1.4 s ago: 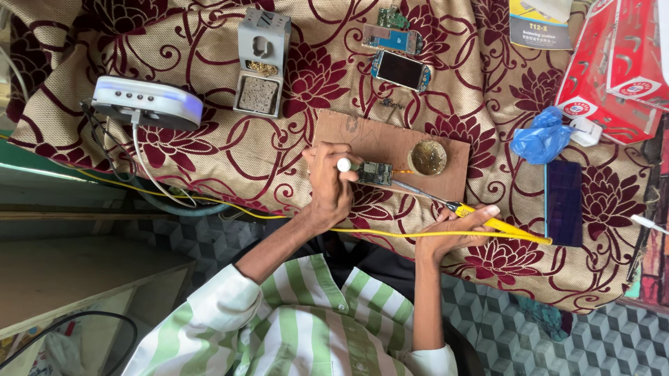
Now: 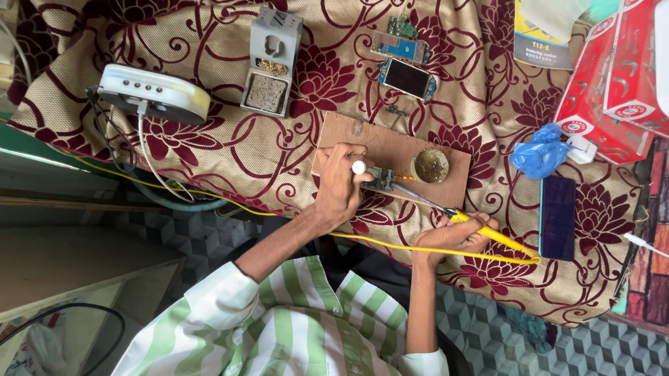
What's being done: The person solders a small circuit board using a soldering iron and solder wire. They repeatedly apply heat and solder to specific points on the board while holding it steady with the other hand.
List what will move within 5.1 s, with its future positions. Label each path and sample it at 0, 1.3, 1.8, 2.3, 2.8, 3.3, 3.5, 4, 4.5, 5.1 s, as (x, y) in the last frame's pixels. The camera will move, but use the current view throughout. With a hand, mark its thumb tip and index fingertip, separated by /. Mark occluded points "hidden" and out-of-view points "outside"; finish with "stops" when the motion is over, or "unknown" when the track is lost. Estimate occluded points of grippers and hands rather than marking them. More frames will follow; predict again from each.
yellow soldering iron: (470, 222) (461, 193) (474, 200) (486, 192) (486, 192) (477, 194) (475, 194) (486, 211) (484, 212) (473, 226)
small screwdriver with white cap: (359, 169) (357, 163) (351, 151) (349, 151) (350, 152) (345, 165) (340, 158) (347, 157) (362, 179) (366, 162)
small phone circuit board with metal shields: (378, 179) (384, 180) (384, 184) (380, 182) (381, 181) (374, 186) (373, 183) (387, 188) (391, 194) (387, 179)
left hand: (373, 172)/(368, 161) (373, 164)/(368, 158) (363, 155)/(358, 148) (362, 155)/(357, 149) (363, 158)/(358, 151) (357, 171)/(354, 163) (354, 163)/(351, 157) (356, 161)/(355, 156) (374, 180)/(375, 174) (364, 165)/(373, 152)
right hand: (481, 218)/(480, 213) (443, 188)/(450, 187) (456, 203)/(476, 199) (464, 187)/(473, 188) (471, 190)/(467, 183) (455, 199)/(459, 189) (453, 200)/(457, 190) (472, 207)/(473, 207) (472, 205)/(470, 210) (470, 217)/(464, 220)

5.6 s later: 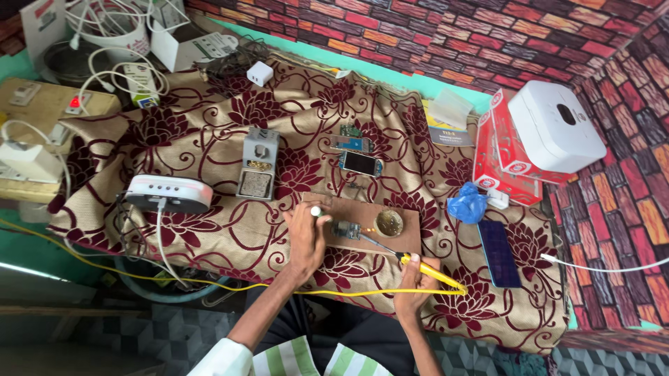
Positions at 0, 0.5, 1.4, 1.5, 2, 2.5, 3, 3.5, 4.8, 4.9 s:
yellow soldering iron: (420, 266) (418, 258) (418, 257) (421, 258) (414, 258) (417, 262) (417, 261) (414, 265) (457, 265) (453, 260)
small screwdriver with white cap: (316, 213) (320, 221) (314, 222) (314, 225) (319, 228) stops
left hand: (326, 213)/(325, 209) (326, 221)/(328, 216) (320, 218)/(326, 215) (321, 219)/(326, 217) (323, 223)/(329, 220) (324, 223)/(328, 218) (326, 227)/(331, 220) stops
right hand: (414, 258)/(412, 264) (416, 251)/(412, 254) (424, 258)/(418, 252) (428, 259)/(421, 251) (414, 258)/(412, 252) (419, 261)/(414, 255) (417, 261)/(413, 257) (419, 264)/(415, 259) (465, 268)/(459, 262) (461, 259)/(457, 256)

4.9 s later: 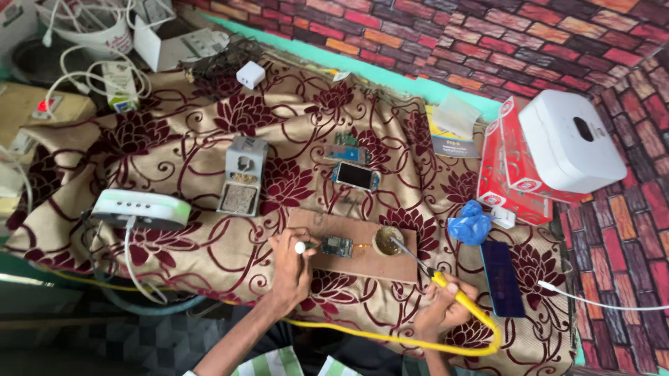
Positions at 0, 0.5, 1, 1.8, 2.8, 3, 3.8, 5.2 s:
yellow soldering iron: (447, 286) (439, 278) (418, 293) (412, 284) (413, 288) (414, 289) (407, 284) (406, 287)
small screwdriver with white cap: (301, 248) (304, 249) (307, 247) (308, 250) (310, 237) (313, 223) stops
left hand: (312, 249)/(313, 242) (312, 247)/(312, 245) (317, 250)/(317, 244) (322, 252)/(319, 245) (287, 247)/(308, 238) (290, 254)/(316, 241) (383, 248)/(396, 206) (353, 223)/(379, 214)
right hand: (455, 286)/(451, 281) (440, 272)/(438, 270) (424, 294)/(417, 285) (418, 283)/(411, 279) (419, 286)/(410, 281) (418, 285)/(410, 281) (412, 282)/(404, 277) (409, 284)/(402, 278)

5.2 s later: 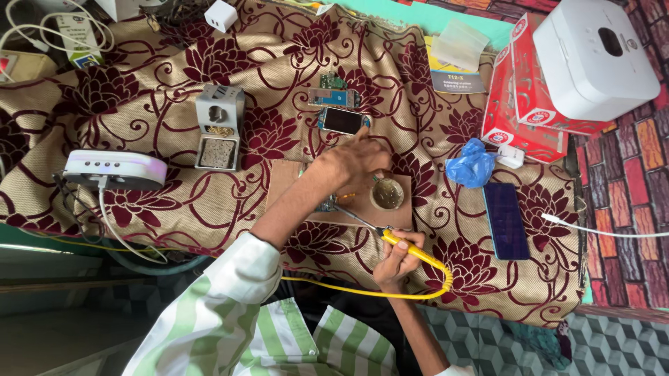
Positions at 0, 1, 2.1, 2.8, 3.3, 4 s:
small phone circuit board with metal shields: (327, 205) (327, 205) (327, 205) (327, 205) (316, 207) (311, 204)
left hand: (346, 178)/(374, 167) (335, 136)/(338, 139) (302, 197)/(306, 185) (287, 208)/(289, 182) (299, 215)/(311, 201) (293, 191)/(295, 178)
right hand: (402, 239)/(396, 233) (404, 244)/(397, 237) (403, 242)/(397, 237) (422, 250)/(413, 238) stops

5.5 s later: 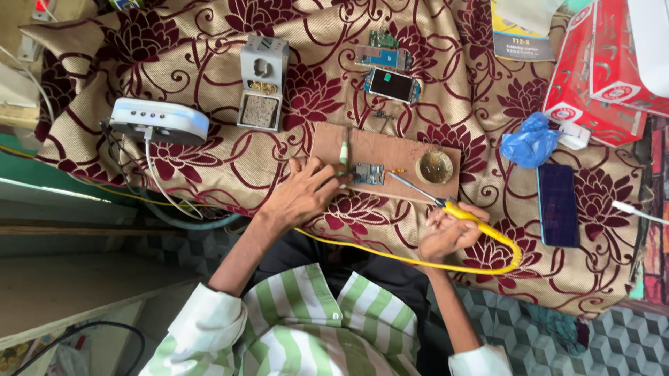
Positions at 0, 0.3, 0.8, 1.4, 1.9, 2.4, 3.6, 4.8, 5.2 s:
yellow soldering iron: (462, 214) (462, 213) (462, 215) (462, 214) (460, 218) (462, 215) (460, 212) (463, 207) (452, 196)
small screwdriver with white cap: (344, 154) (344, 154) (317, 165) (334, 148) (337, 159) (335, 162) (346, 173) (347, 176) (339, 171)
left hand: (333, 193)/(342, 178) (329, 193)/(345, 178) (319, 156)/(324, 153) (331, 149)/(343, 150) (341, 163)/(343, 152) (333, 162)/(345, 147) (339, 181)/(354, 152) (335, 189)/(351, 147) (336, 175)/(344, 141)
right hand: (474, 221)/(464, 207) (473, 222)/(462, 207) (465, 225)/(462, 204) (478, 223)/(462, 207) (476, 219)/(458, 212) (477, 214)/(460, 205) (476, 209)/(461, 206) (475, 202)/(459, 198) (456, 186)/(448, 191)

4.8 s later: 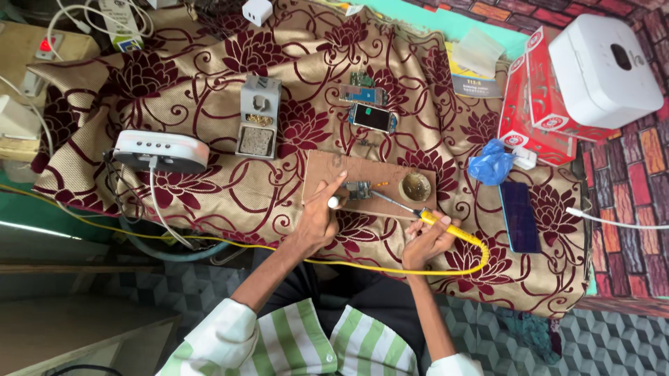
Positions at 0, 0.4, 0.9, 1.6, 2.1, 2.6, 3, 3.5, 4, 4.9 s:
yellow soldering iron: (439, 222) (431, 210) (430, 209) (426, 186) (428, 197) (445, 215) (433, 210) (429, 208) (433, 173) (431, 177)
small screwdriver with white cap: (336, 202) (329, 196) (320, 184) (331, 190) (325, 188) (331, 195) (335, 197) (333, 195) (320, 179) (328, 181)
left hand: (327, 211)/(342, 172) (328, 198)/(336, 167) (325, 184)/(332, 163) (330, 198)/(338, 161) (325, 196)/(331, 158) (325, 209)/(337, 165) (328, 210)/(340, 165) (328, 208)/(338, 163) (328, 182)/(326, 154) (337, 182)/(343, 170)
right hand: (449, 218)/(435, 215) (433, 201)/(427, 207) (431, 199)/(425, 206) (415, 186)/(420, 182) (419, 193)/(420, 192) (446, 209)/(438, 208) (429, 202)/(425, 202) (424, 198)/(421, 199) (420, 172)/(422, 176) (415, 176)/(418, 176)

